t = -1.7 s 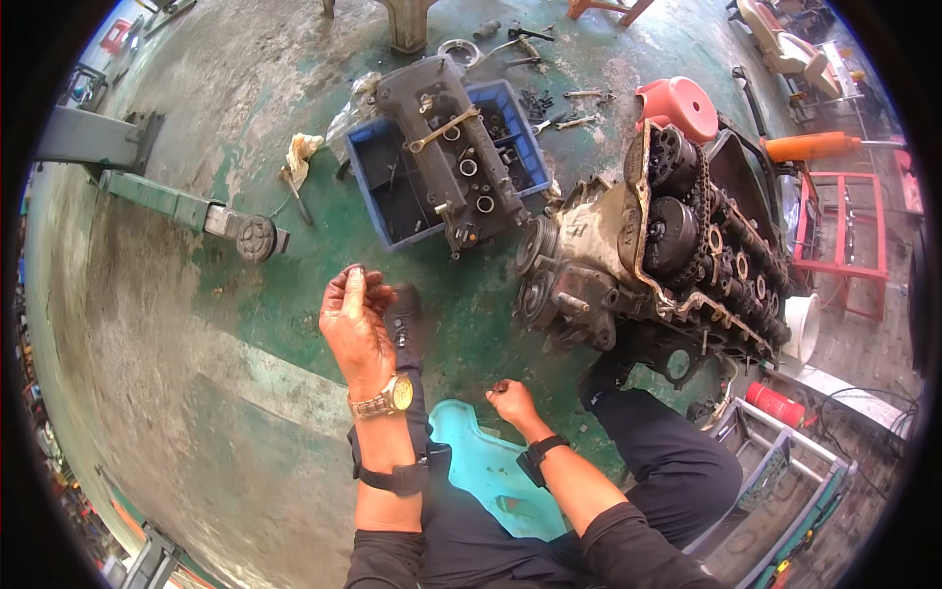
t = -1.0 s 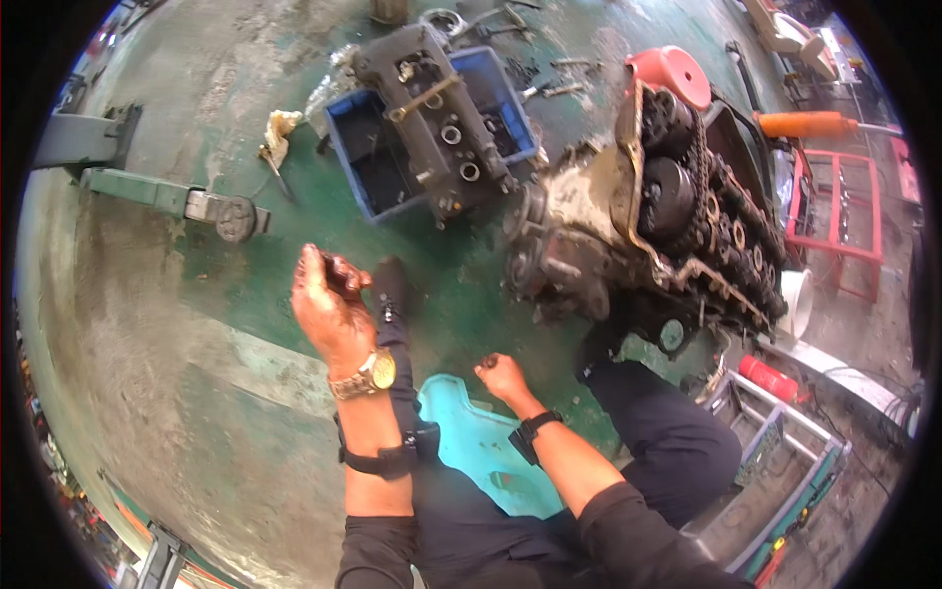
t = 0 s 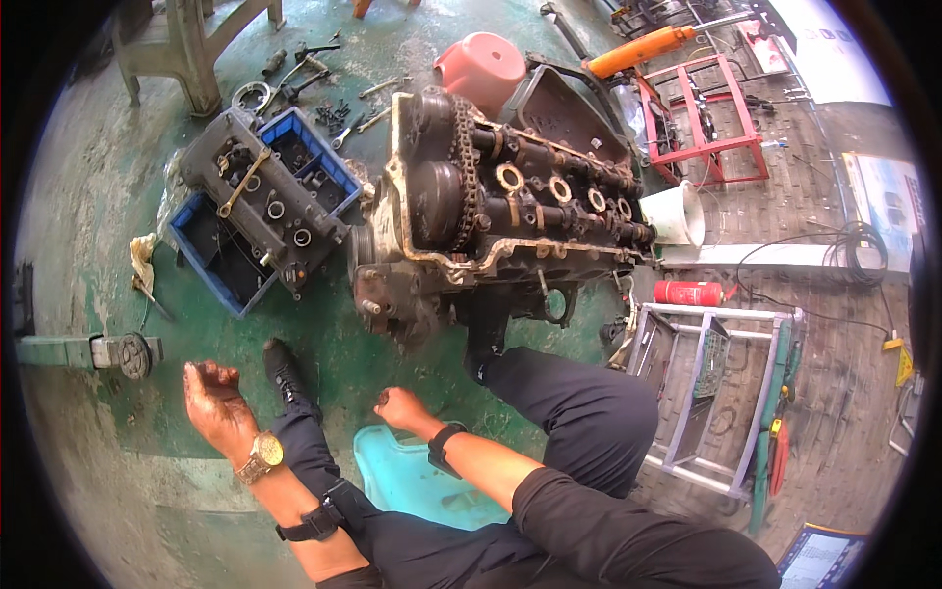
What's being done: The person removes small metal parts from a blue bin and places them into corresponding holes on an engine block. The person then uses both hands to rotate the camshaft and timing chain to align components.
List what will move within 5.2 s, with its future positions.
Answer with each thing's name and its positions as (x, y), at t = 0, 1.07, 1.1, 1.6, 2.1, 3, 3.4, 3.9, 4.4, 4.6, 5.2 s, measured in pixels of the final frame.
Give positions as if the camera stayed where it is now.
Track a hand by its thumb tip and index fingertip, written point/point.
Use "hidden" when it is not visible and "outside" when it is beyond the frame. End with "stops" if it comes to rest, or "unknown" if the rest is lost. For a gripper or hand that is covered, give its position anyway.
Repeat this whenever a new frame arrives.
left hand: (185, 365)/(200, 369) (190, 361)/(202, 362) (190, 360)/(202, 361) (193, 356)/(203, 361) (191, 353)/(205, 358) (208, 354)/(216, 359) (214, 350)/(220, 355) (221, 345)/(228, 349) (222, 346)/(232, 354) (215, 346)/(223, 350) (224, 336)/(234, 342)
right hand: (374, 409)/(381, 402) (644, 203)/(644, 187) (656, 191)/(658, 177) (614, 162)/(626, 149) (581, 179)/(600, 153) (649, 184)/(650, 197) (651, 183)/(654, 195) (651, 182)/(654, 196) (646, 184)/(650, 199) stops

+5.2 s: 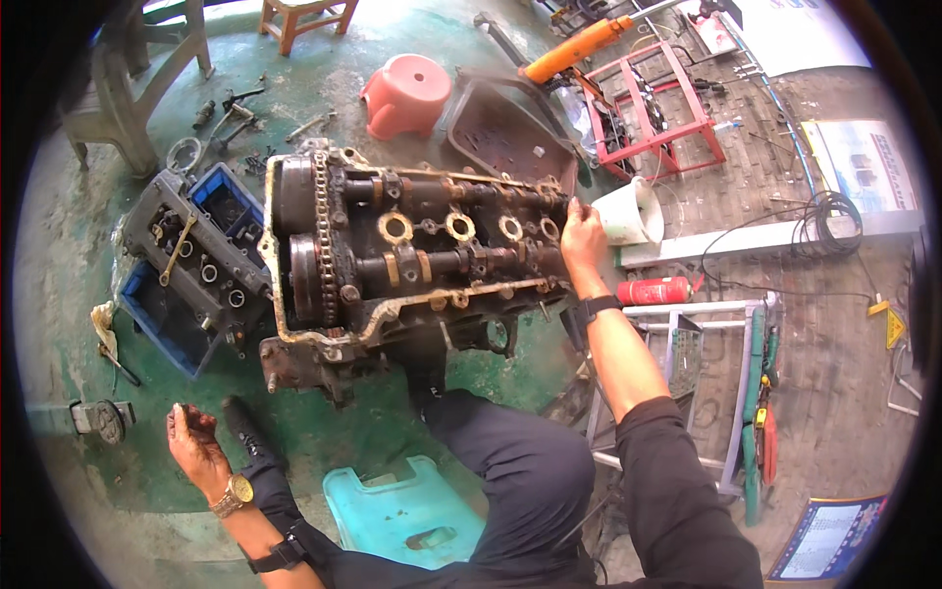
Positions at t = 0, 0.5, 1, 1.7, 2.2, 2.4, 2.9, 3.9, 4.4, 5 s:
left hand: (173, 407)/(182, 412) (173, 415)/(180, 420) (157, 426)/(167, 430) (146, 453)/(151, 453) (166, 435)/(170, 433) (172, 442)/(172, 438) (181, 451)/(178, 448) stops
right hand: (574, 199)/(580, 209) (575, 201)/(586, 212) (576, 147)/(606, 126) (164, 169)/(167, 135) (190, 260)/(190, 233) (185, 264)/(180, 234) (181, 257)/(172, 223) (182, 235)/(178, 204) (183, 251)/(180, 222) (178, 249)/(175, 220)

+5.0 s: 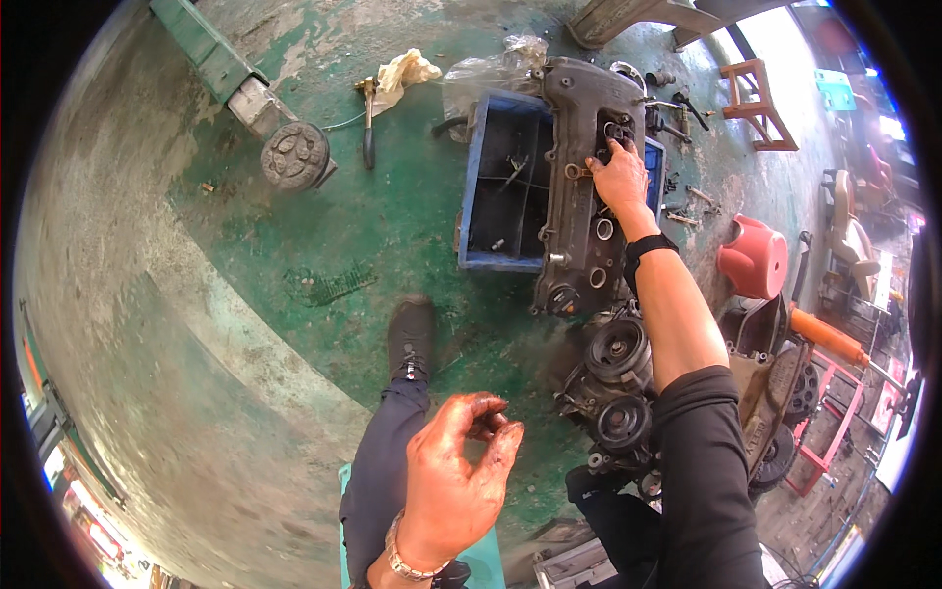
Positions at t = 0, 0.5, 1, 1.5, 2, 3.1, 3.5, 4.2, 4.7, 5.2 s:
dark camshaft bearing cap with bolts: (615, 134) (615, 133) (735, 106) (853, 405) (775, 484) (751, 499) stops
left hand: (512, 429)/(500, 406) (513, 425)/(501, 402) (531, 403)/(519, 389) (532, 374)/(523, 364) (524, 353)/(514, 346) (540, 356)/(525, 347) stops
right hand: (588, 157)/(609, 134) (585, 156)/(605, 131) (721, 112)/(729, 103) (849, 406)/(865, 386) (774, 480)/(777, 474) (742, 494)/(747, 492) (740, 493)/(752, 485) (740, 496)/(752, 480) (751, 494)/(763, 482) (748, 502)/(756, 490)

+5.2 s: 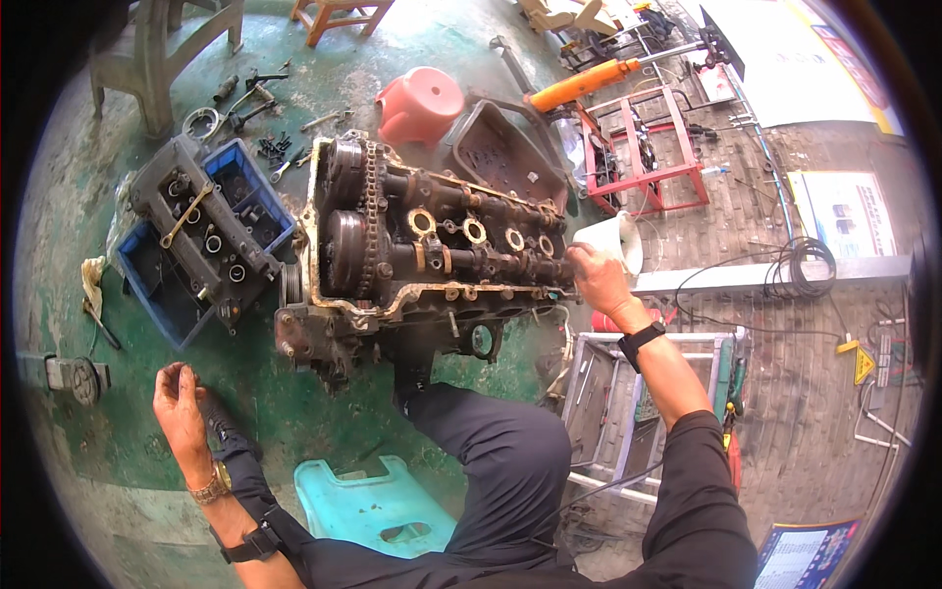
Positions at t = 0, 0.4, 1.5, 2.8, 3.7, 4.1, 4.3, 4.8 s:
right hand: (579, 269)/(573, 253) (575, 278)/(572, 261) (564, 276)/(569, 254) (564, 277)/(567, 261) (563, 281)/(567, 268) (562, 282)/(568, 269) (564, 282)/(566, 266) (576, 278)/(577, 253)

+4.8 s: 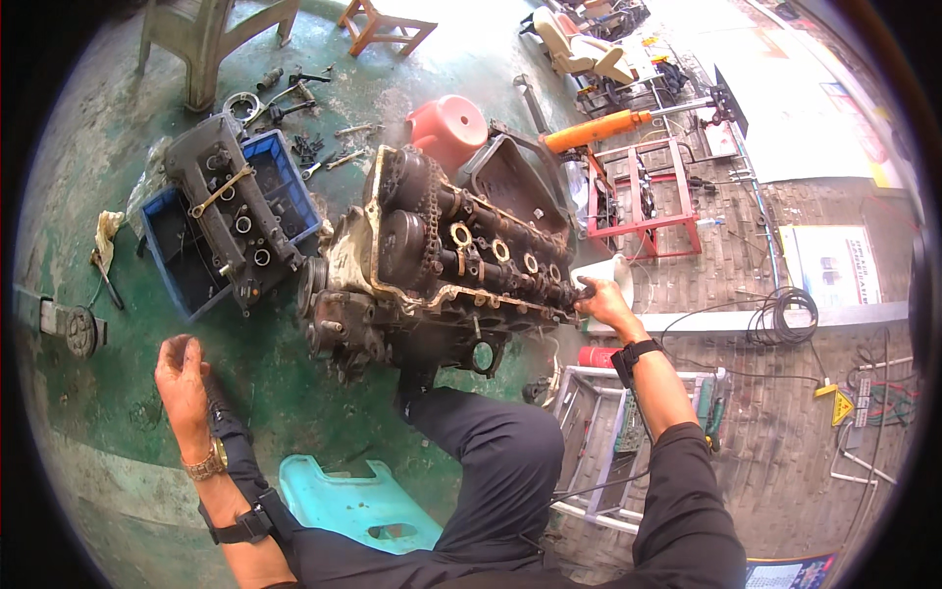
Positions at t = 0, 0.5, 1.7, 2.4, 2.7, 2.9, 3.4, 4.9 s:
dark camshaft bearing cap with bolts: hidden hidden (217, 162) (223, 163) (217, 93) (260, 90) (505, 177) (530, 206)
left hand: (191, 339)/(193, 340) (209, 334)/(207, 335) (182, 364)/(178, 361) (185, 368)/(179, 365) (183, 356)/(179, 356) (185, 352)/(183, 352) (197, 344)/(196, 344) (199, 335)/(199, 336)
right hand: (576, 307)/(579, 284) (576, 269)/(577, 254) (221, 196)/(221, 173) (210, 177)/(220, 160) (202, 107)/(211, 89) (245, 98)/(248, 68) (500, 181)/(502, 167) (521, 206)/(524, 202)

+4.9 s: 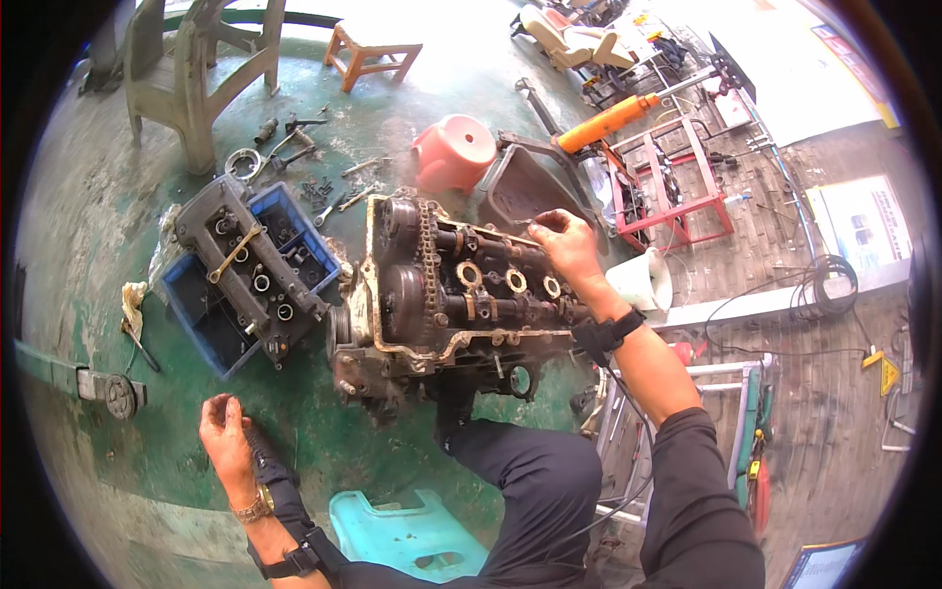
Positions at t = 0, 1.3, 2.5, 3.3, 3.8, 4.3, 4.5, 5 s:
dark camshaft bearing cap with bolts: (542, 225) (524, 248) (524, 242) (542, 232) (525, 249) stops
right hand: (533, 228)/(535, 222) (515, 258)/(524, 233) (519, 250)/(522, 235) (550, 240)/(544, 222) (532, 257)/(520, 243) (526, 259)/(523, 229) (525, 261)/(525, 237) (523, 260)/(520, 236)

